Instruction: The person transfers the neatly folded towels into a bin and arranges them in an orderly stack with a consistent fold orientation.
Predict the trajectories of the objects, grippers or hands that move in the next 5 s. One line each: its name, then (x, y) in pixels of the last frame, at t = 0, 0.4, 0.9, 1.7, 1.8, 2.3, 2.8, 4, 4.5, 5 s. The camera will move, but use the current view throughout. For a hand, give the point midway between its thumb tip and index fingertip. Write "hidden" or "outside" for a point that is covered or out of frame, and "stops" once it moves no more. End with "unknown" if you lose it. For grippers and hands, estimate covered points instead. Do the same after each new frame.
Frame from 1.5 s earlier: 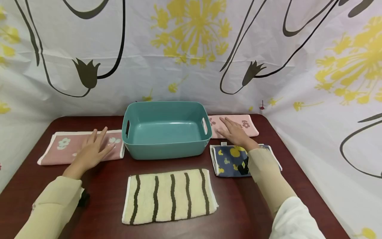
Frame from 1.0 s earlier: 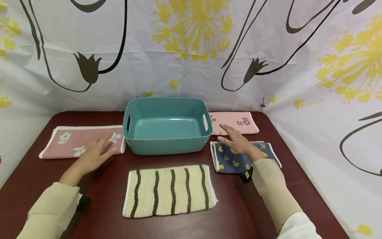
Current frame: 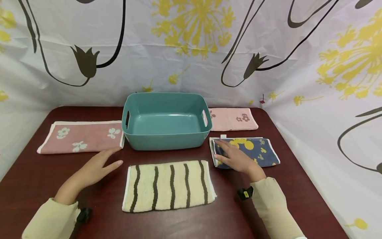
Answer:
left hand: (124, 155) (129, 161) (132, 168) (139, 178) (140, 178) (143, 180) (146, 183) (148, 183) stops
right hand: (218, 148) (217, 154) (216, 161) (209, 173) (209, 173) (207, 175) (203, 175) (200, 178) stops

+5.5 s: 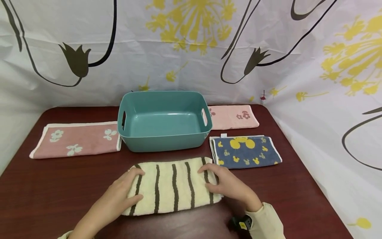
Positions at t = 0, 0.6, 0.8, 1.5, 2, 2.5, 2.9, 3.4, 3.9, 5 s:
cream towel with dark stripes: (173, 187) (176, 181) (176, 180) (176, 172) (176, 167) (175, 160) (174, 154) (173, 145) (172, 137) (167, 124)
left hand: (148, 185) (149, 180) (148, 179) (146, 172) (145, 166) (144, 159) (143, 154) (142, 145) (142, 137) (138, 122)
right hand: (205, 179) (211, 174) (211, 172) (211, 165) (212, 159) (212, 152) (212, 146) (210, 137) (209, 130) (203, 118)

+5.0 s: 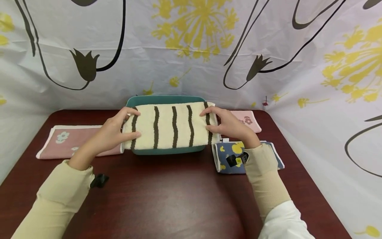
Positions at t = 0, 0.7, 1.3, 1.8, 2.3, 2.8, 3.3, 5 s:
cream towel with dark stripes: (171, 126) (170, 120) (169, 117) (170, 114) (169, 114) (168, 116) (169, 117) (169, 128)
left hand: (143, 124) (144, 118) (143, 113) (145, 110) (146, 109) (147, 110) (150, 109) (150, 122)
right hand: (206, 122) (204, 116) (201, 112) (200, 109) (198, 109) (197, 111) (196, 111) (190, 121)

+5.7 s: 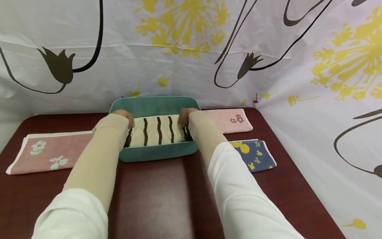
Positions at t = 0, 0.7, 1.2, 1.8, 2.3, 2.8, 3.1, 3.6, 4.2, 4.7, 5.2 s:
right hand: (182, 125) (185, 127) (186, 127) (186, 125) (187, 125) (183, 118) (181, 115) (181, 116) (185, 114) (182, 116) (186, 117)

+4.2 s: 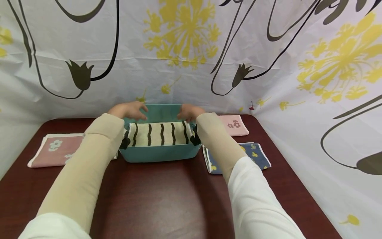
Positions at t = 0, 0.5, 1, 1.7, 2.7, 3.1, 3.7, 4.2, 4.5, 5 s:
left hand: (151, 115) (154, 112) (158, 111) (169, 123) (191, 139) (200, 143) (213, 151) (218, 159) (220, 162) (220, 162)
right hand: (184, 116) (181, 118) (185, 118) (195, 124) (215, 139) (224, 145) (237, 152) (245, 156) (251, 157) (258, 156)

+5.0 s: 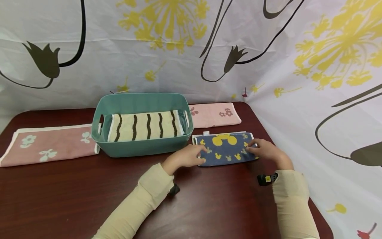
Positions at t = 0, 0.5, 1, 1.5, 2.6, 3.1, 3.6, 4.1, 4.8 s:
blue towel with yellow pattern: (226, 149) (226, 149) (226, 149) (226, 149) (226, 148) (226, 148) (226, 148) (231, 146) (236, 140)
left hand: (210, 156) (210, 156) (210, 155) (210, 154) (209, 153) (210, 154) (209, 151) (213, 149) (216, 142)
right hand: (250, 148) (252, 145) (253, 144) (251, 144) (249, 146) (248, 145) (252, 145) (258, 144) (263, 138)

